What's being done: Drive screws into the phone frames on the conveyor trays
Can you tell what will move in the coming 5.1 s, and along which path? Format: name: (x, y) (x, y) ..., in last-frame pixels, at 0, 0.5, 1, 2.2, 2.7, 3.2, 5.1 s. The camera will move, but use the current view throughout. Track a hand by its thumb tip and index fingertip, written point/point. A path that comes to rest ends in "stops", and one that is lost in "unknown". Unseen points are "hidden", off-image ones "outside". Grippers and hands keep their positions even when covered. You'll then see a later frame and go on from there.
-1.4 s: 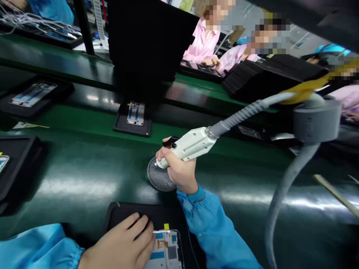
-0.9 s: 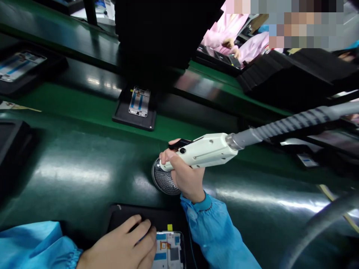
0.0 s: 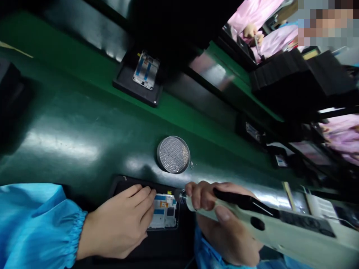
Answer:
white electric screwdriver: (275, 228) (236, 225) (227, 227) (210, 222) (190, 218) hidden hidden
left hand: (152, 232)/(156, 202) (150, 229)/(154, 203) (151, 229)/(153, 205) (157, 235)/(162, 217) (161, 235)/(166, 217) (161, 234)/(166, 217) (158, 234)/(163, 218)
right hand: (223, 206)/(227, 187) (190, 208)/(194, 188) (186, 208)/(189, 193) (190, 190)/(187, 219) (192, 204)/(182, 213) unknown

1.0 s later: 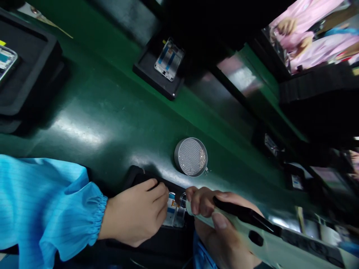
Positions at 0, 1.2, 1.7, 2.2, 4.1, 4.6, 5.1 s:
white electric screwdriver: (272, 243) (243, 232) (220, 224) hidden hidden outside outside
phone frame with blue strips: (163, 208) (161, 206) (163, 208) (162, 209) (163, 207) (165, 205) (176, 230)
left hand: (162, 225)/(165, 202) (168, 231)/(173, 216) (171, 233)/(176, 216) (171, 232)/(176, 216) (167, 231)/(173, 216) (151, 204)/(165, 188) (156, 241)/(172, 230)
right hand: (216, 213)/(223, 198) (220, 195)/(209, 223) (222, 210)/(211, 217) unknown

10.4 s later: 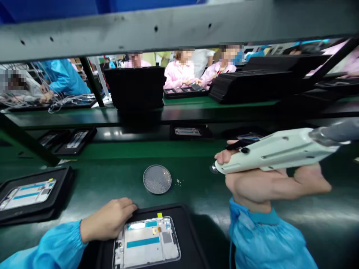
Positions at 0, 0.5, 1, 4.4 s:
white electric screwdriver: (269, 152) (261, 146) (265, 146) (171, 170)
black foam tray: (151, 243) (134, 136) (136, 140) (109, 140)
phone frame with blue strips: (147, 242) (131, 132) (132, 136) (105, 139)
left hand: (129, 210)/(137, 210) (125, 138)/(122, 136) (135, 150)/(133, 147) (135, 211)/(139, 205)
right hand: (314, 159)/(258, 139) (285, 150)/(248, 137) (285, 147)/(255, 135) (169, 188)/(191, 174)

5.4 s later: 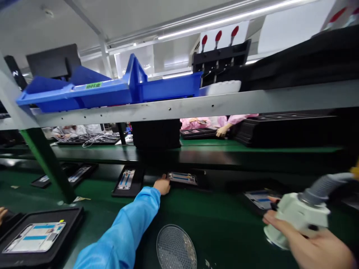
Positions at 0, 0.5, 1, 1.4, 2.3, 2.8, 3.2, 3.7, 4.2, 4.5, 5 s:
white electric screwdriver: hidden hidden (283, 220) (246, 224) (186, 220) (184, 219) outside outside outside outside outside
black foam tray: (185, 180) (179, 217) outside outside stops
phone frame with blue strips: (182, 178) (169, 216) outside outside outside outside outside outside outside outside outside
left hand: (172, 186)/(170, 180) (141, 230)/(142, 224) outside outside outside outside outside outside outside outside outside

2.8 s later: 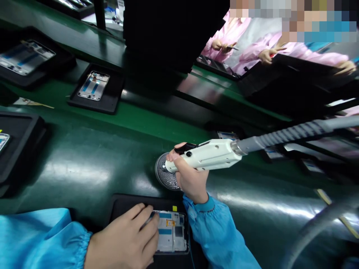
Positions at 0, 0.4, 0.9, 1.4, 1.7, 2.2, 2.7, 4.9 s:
white electric screwdriver: (206, 156) (275, 248) (234, 233) (225, 236) (224, 236) outside hidden hidden
phone frame with blue strips: (157, 231) (157, 230) (154, 230) (153, 230) (154, 231) (166, 237) outside (152, 230)
left hand: (159, 256)/(158, 230) (153, 253)/(155, 231) (156, 249)/(156, 232) (157, 250)/(157, 233) (158, 253)/(158, 230) (157, 247)/(163, 232) outside (161, 250)/(174, 234)
right hand: (174, 153)/(178, 147) (211, 214)/(218, 201) (185, 216)/(186, 202) (179, 217)/(181, 208) (176, 217)/(179, 212) (301, 224)/(325, 218) unknown

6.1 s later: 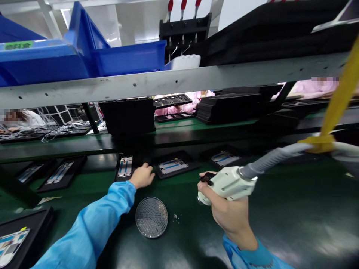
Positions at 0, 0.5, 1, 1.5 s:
white electric screwdriver: (227, 185) (277, 179) (182, 192) (149, 192)
black foam tray: (175, 164) (167, 178) outside outside
phone frame with blue strips: (173, 166) (161, 177) outside outside
left hand: (153, 176)/(151, 170) (145, 198)/(144, 196) outside outside
right hand: (200, 180)/(206, 175) (227, 172)/(245, 178) (155, 198)/(159, 187) (134, 199)/(135, 192)

